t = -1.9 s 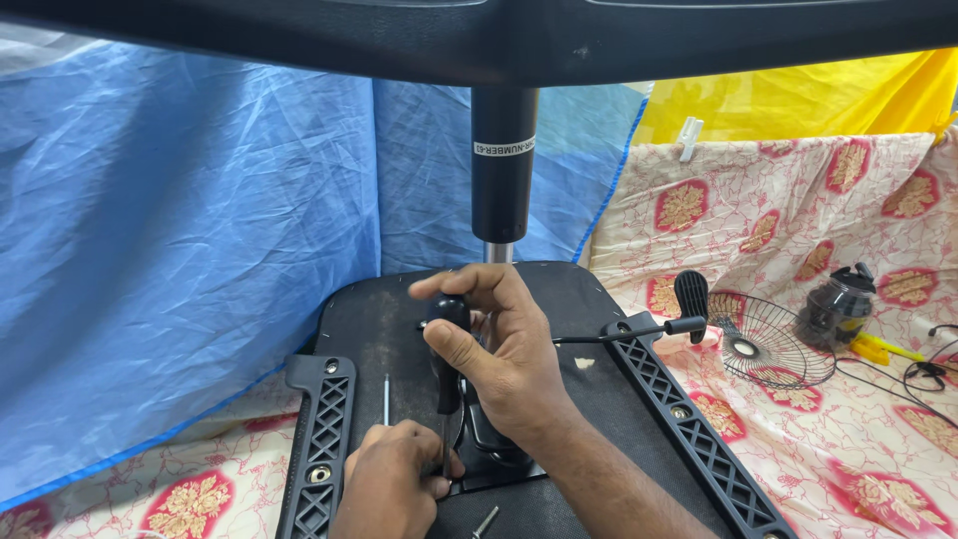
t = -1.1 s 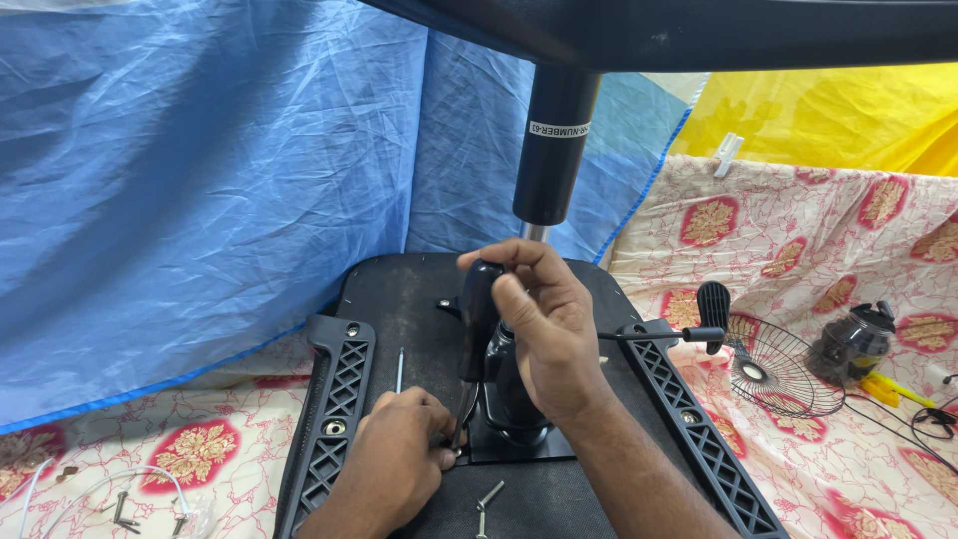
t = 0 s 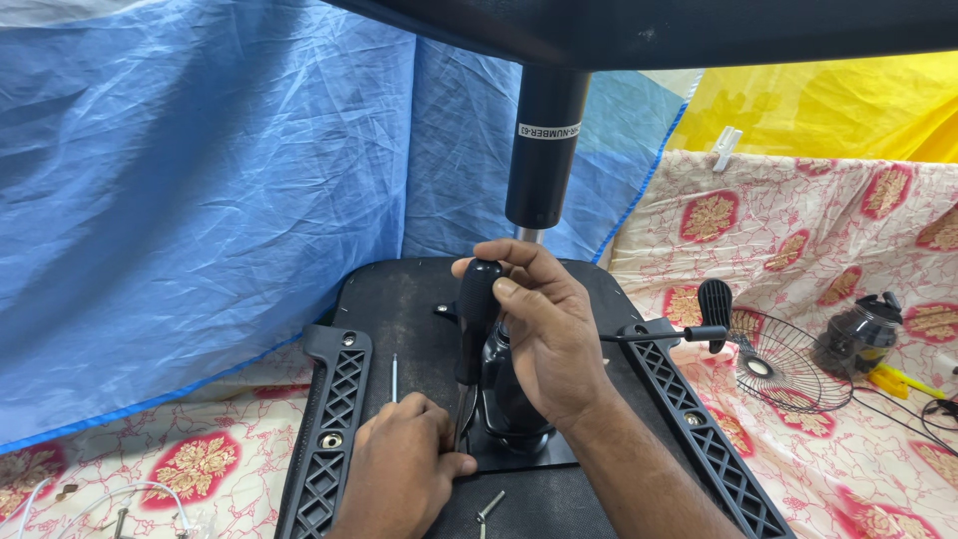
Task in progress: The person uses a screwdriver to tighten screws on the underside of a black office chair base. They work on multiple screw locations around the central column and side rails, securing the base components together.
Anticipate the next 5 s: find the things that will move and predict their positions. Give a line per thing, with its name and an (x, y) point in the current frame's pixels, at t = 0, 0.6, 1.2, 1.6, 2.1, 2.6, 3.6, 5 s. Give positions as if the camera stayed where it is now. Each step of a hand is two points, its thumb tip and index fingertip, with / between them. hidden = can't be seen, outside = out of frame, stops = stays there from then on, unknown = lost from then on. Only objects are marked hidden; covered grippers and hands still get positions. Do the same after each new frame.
black-handled screwdriver: (474, 335) (482, 339) (483, 340) (489, 338) (593, 357) (603, 400) (603, 389) (561, 414)
left hand: (470, 467)/(448, 453) (450, 460)/(456, 447) (454, 464)/(458, 443) (469, 466)/(453, 456) (459, 456)/(455, 446) (469, 462)/(449, 440) (447, 470)/(443, 451) (454, 441)/(456, 425)
right hand: (501, 285)/(484, 254) (479, 295)/(488, 262) (488, 298)/(481, 260) (504, 290)/(487, 258) (646, 279)/(590, 243) (657, 334)/(601, 327) (653, 332)/(593, 320) (599, 354)/(551, 337)

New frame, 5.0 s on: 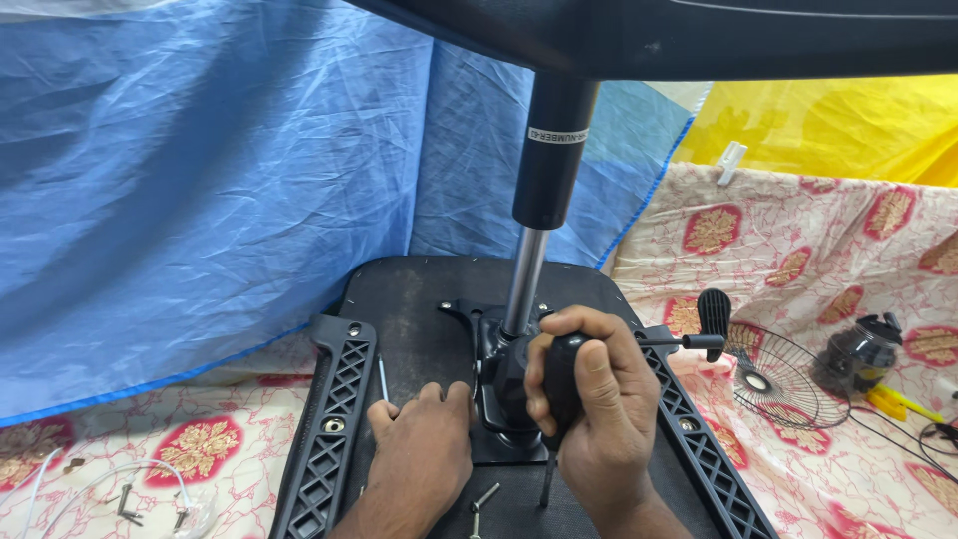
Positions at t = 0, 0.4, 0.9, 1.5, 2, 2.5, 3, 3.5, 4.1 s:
black-handled screwdriver: (560, 401) (560, 400) (557, 403) (555, 396) (572, 385) (568, 391) (568, 392) (566, 394) (573, 391)
left hand: (457, 431)/(459, 415) (440, 469)/(472, 438) (460, 453)/(458, 438) (462, 444)/(447, 460) (436, 455)/(466, 443) (450, 452)/(447, 453) (445, 458)/(443, 456) (463, 450)/(447, 462) (436, 469)/(461, 452)
right hand: (599, 345)/(554, 328) (593, 334)/(549, 323) (588, 344)/(546, 328) (590, 334)/(547, 321) (617, 325)/(570, 311) (606, 333)/(559, 321) (607, 333)/(559, 322) (602, 335)/(556, 324) (615, 333)/(564, 323)

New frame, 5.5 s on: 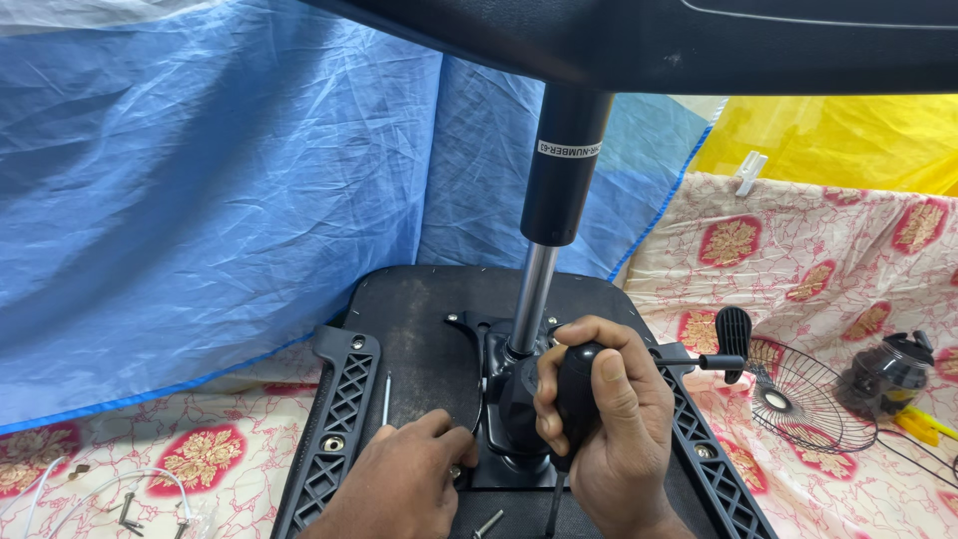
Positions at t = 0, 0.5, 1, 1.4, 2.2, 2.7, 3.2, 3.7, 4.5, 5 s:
black-handled screwdriver: (575, 412) (560, 412) (559, 408) (557, 409) stops
left hand: (448, 482)/(473, 462) (476, 461)/(452, 467) (447, 482)/(463, 470) (480, 471)/(450, 470) (460, 480)/(462, 467) (478, 456)/(440, 480) (460, 469)/(445, 468) (465, 482)/(455, 467) (473, 466)/(440, 472) (457, 478)/(457, 465)
right hand: (618, 352)/(566, 338) (592, 350)/(546, 336) (592, 346)/(545, 331) unknown

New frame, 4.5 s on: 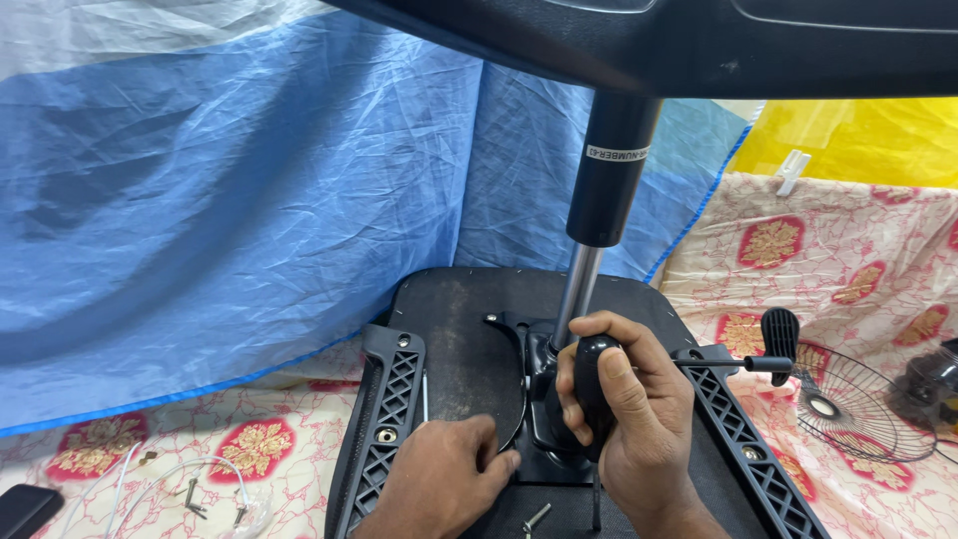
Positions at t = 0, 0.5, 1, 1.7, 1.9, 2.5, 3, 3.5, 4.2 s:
small silver screw: (500, 462) (498, 463) hidden hidden hidden hidden (501, 466) (505, 483) hidden
left hand: (513, 463)/(479, 469) (497, 474)/(496, 462) (502, 473)/(496, 465) (514, 456)/(488, 469) (516, 453)/(489, 474) (518, 457)/(483, 483) (490, 485)/(507, 460) (495, 487)/(503, 469) (509, 501)/(488, 494)

